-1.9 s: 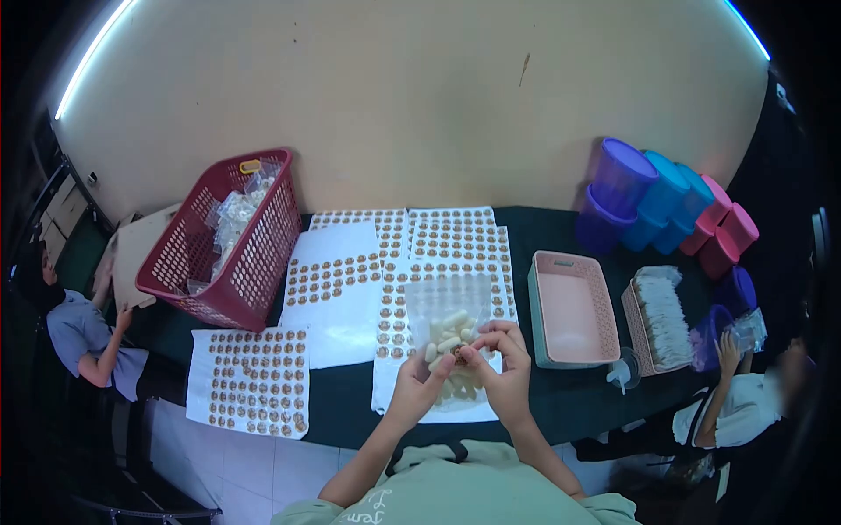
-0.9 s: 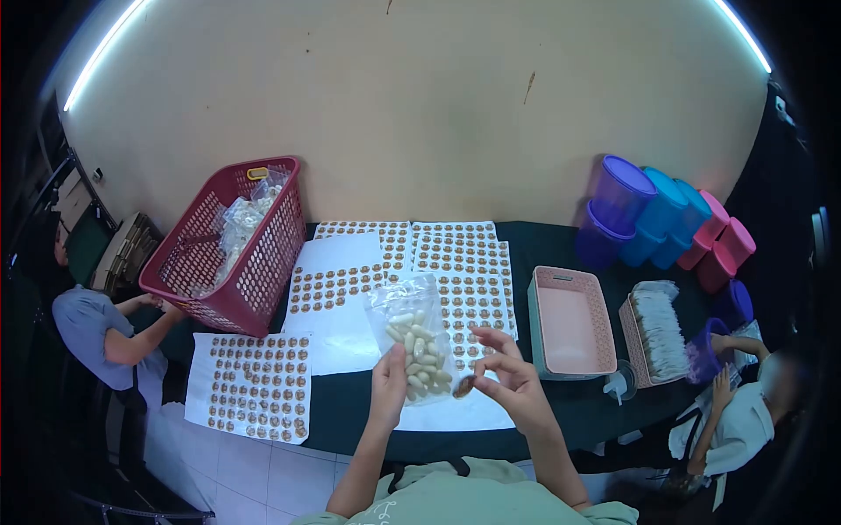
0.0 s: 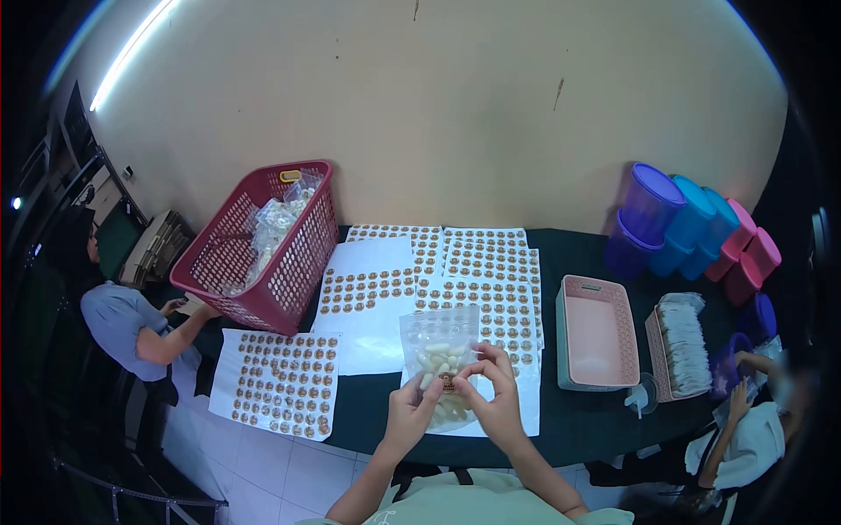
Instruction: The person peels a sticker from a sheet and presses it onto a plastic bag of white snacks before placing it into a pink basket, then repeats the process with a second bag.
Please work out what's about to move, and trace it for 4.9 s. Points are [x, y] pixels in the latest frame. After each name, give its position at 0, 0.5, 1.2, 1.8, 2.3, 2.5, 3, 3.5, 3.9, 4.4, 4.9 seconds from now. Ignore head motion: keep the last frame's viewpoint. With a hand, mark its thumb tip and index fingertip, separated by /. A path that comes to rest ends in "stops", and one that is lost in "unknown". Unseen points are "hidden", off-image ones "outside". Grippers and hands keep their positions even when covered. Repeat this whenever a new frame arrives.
clear bag of white snacks: [442, 361] [452, 373] [423, 364] [364, 349] [343, 338] [342, 337] [334, 328] [347, 320] [348, 330] [335, 340] [339, 339]
round brown sticker: [447, 382] [455, 389] [421, 384] [365, 367] [343, 357] [345, 355] [331, 343] [344, 334] [344, 345] [330, 352] [337, 352]
left hand: [440, 383]/[442, 376] [446, 396]/[451, 384] [407, 376]/[422, 375] [352, 367]/[360, 361] [333, 364]/[335, 352] [335, 356]/[343, 347] [322, 328]/[336, 335] [333, 335]/[346, 332] [334, 342]/[346, 336] [319, 342]/[333, 338] [324, 350]/[336, 345]
right hand: [458, 386]/[464, 377] [464, 384]/[471, 372] [432, 375]/[435, 372] [370, 351]/[375, 359] [347, 342]/[357, 357] [348, 343]/[359, 358] [332, 348]/[345, 342] [346, 338]/[353, 337] [343, 342]/[350, 336] [334, 353]/[339, 341] [341, 347]/[342, 345]

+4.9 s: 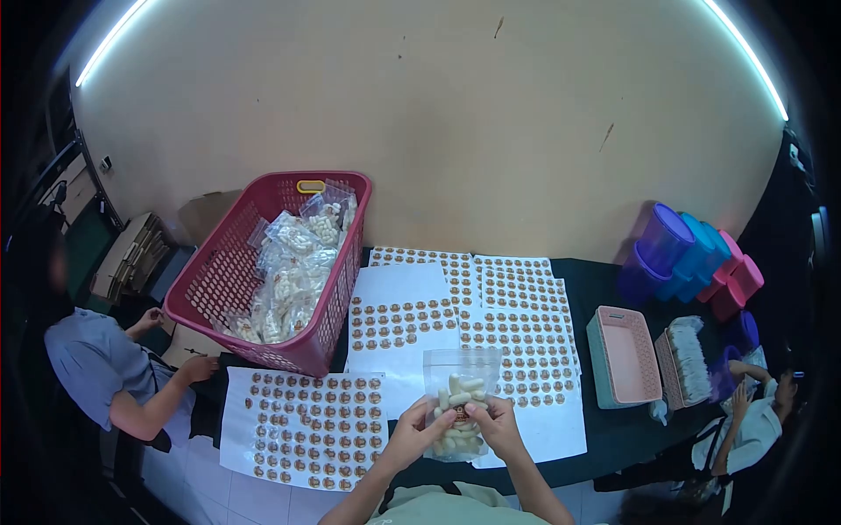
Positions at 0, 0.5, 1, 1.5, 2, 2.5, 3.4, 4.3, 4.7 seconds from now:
clear bag of white snacks: [461, 400] [449, 394] [500, 402] [560, 393] [576, 405] [579, 430] [576, 429] [530, 417] [483, 415]
round brown sticker: [461, 415] [450, 412] [497, 420] [563, 410] [578, 415] [576, 424] [572, 438] hidden hidden
left hand: [452, 416]/[457, 407] [442, 408]/[442, 400] [490, 417]/[489, 413] [557, 401]/[552, 391] [561, 385]/[563, 384] [577, 411]/[577, 409] [567, 397]/[563, 398] [517, 394]/[515, 397] [470, 389]/[465, 395]
right hand: [467, 408]/[459, 405] [452, 423]/[448, 410] [506, 417]/[495, 409] [562, 420]/[557, 398] [586, 418]/[590, 391] [590, 418]/[594, 416] [601, 418]/[600, 422] [547, 429]/[557, 431] [508, 435]/[512, 434]

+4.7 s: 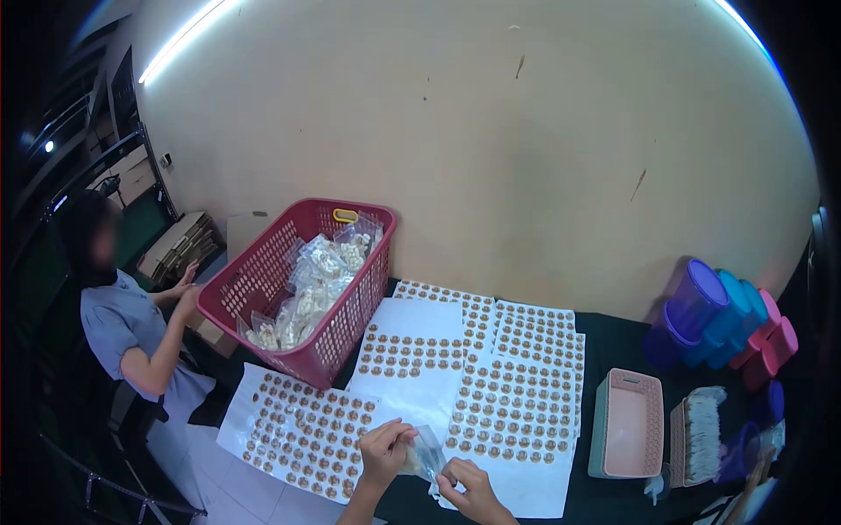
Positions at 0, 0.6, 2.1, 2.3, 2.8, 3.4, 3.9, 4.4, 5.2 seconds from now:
clear bag of white snacks: [420, 455] [325, 447] [433, 425] [431, 431] [415, 459] [278, 311] [331, 261] hidden hidden
round brown sticker: hidden [336, 452] [426, 438] [423, 443] [409, 472] hidden hidden hidden hidden
left hand: [415, 429]/[411, 434] [310, 401]/[319, 411] [385, 454]/[395, 446] [390, 465]/[399, 463] [383, 485]/[398, 466] [263, 351]/[273, 346] [432, 430]/[428, 405] [507, 501]/[501, 483] [513, 491]/[510, 476]
right hand: [440, 481]/[446, 481] [394, 468]/[389, 473] [408, 465]/[406, 459] [402, 474]/[404, 469] [400, 476]/[405, 464] [435, 478]/[448, 462] [519, 494]/[519, 488] [609, 489]/[607, 485] [654, 465]/[661, 463]

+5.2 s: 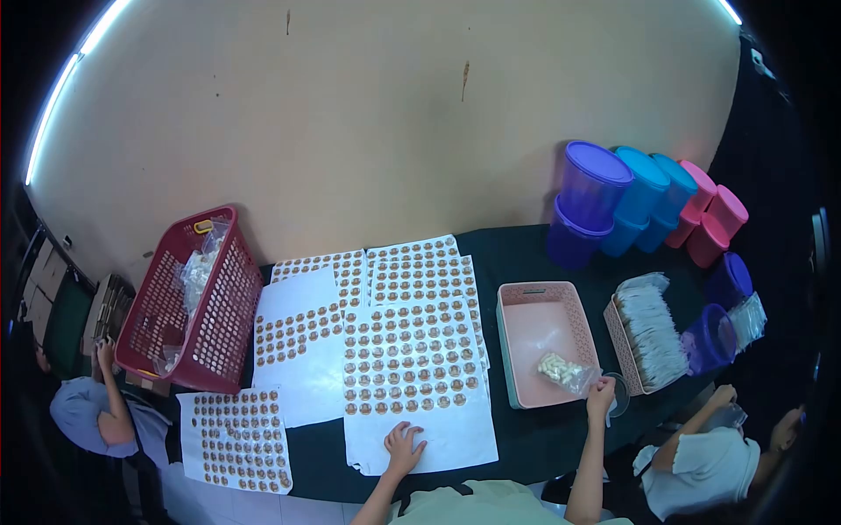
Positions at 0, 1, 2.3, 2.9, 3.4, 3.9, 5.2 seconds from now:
clear bag of white snacks: [566, 374] [498, 452] [451, 438] [411, 424] [398, 422] [392, 425] [398, 413]
round brown sticker: hidden hidden hidden [468, 407] [470, 406] [455, 411] [401, 427]
left hand: [428, 445]/[419, 430] [483, 460]/[469, 420] [451, 430]/[450, 424] [418, 438]/[409, 424] [400, 431]/[394, 422] [389, 432]/[386, 421] [400, 431]/[394, 414]
right hand: [592, 382]/[600, 378] [534, 464]/[529, 455] [468, 479]/[458, 461] [444, 430]/[447, 426] [466, 405]/[472, 403] [463, 411]/[463, 411] [414, 428]/[432, 415]

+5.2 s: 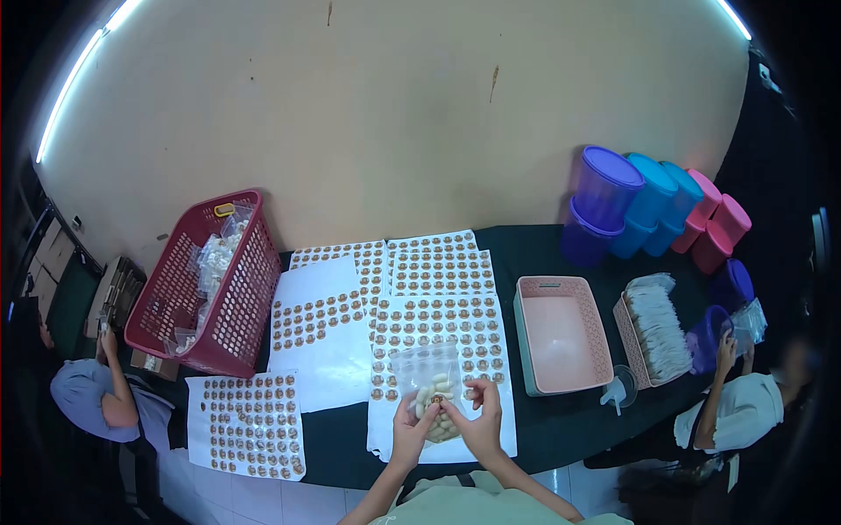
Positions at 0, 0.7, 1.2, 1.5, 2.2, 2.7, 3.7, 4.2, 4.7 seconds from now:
clear bag of white snacks: [430, 391] [417, 401] [399, 405] [390, 407] [398, 407] [390, 408] [370, 395] [364, 397] [347, 382]
round brown sticker: [438, 402] [416, 410] [403, 416] [388, 420] [392, 421] [387, 421] [371, 409] [364, 411] [347, 395]
left hand: [434, 407]/[427, 391] [409, 410]/[409, 397] [394, 415]/[396, 395] [385, 410]/[391, 406] [386, 427]/[389, 415] [384, 418]/[386, 408] [365, 406]/[364, 401] [360, 412]/[362, 402] [338, 388]/[344, 386]
right hand: [449, 402]/[467, 390] [422, 406]/[424, 396] [409, 423]/[413, 408] [394, 426]/[398, 410] [396, 418]/[402, 404] [393, 414]/[395, 405] [381, 409]/[384, 407] [366, 401]/[371, 399] [341, 402]/[346, 377]

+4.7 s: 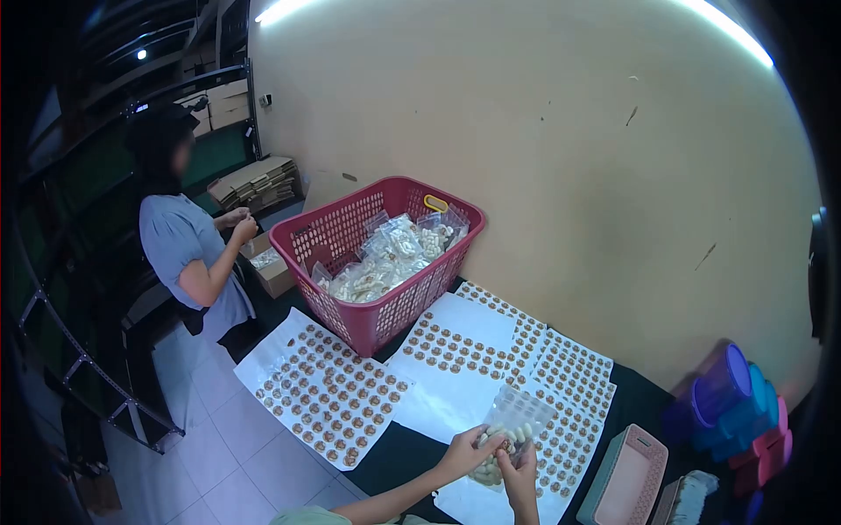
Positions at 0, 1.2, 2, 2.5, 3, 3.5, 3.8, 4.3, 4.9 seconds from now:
clear bag of white snacks: [510, 437] [483, 479] [468, 454] [531, 452] [514, 454] [483, 474] [465, 470] [436, 462] [442, 441]
left hand: [501, 438]/[498, 437] [501, 454]/[504, 453] [467, 423]/[465, 426] [518, 475]/[527, 450] [501, 449]/[502, 445] [497, 462]/[493, 462] [492, 454]/[491, 455] [448, 431]/[446, 437] [431, 472]/[419, 424]
right hand: [499, 451]/[512, 433] [510, 466]/[516, 460] [470, 478]/[480, 485] [520, 468]/[517, 462] [516, 452]/[536, 435] [499, 474]/[506, 476] [487, 477]/[493, 484] [461, 483]/[462, 487] [467, 459]/[455, 457]

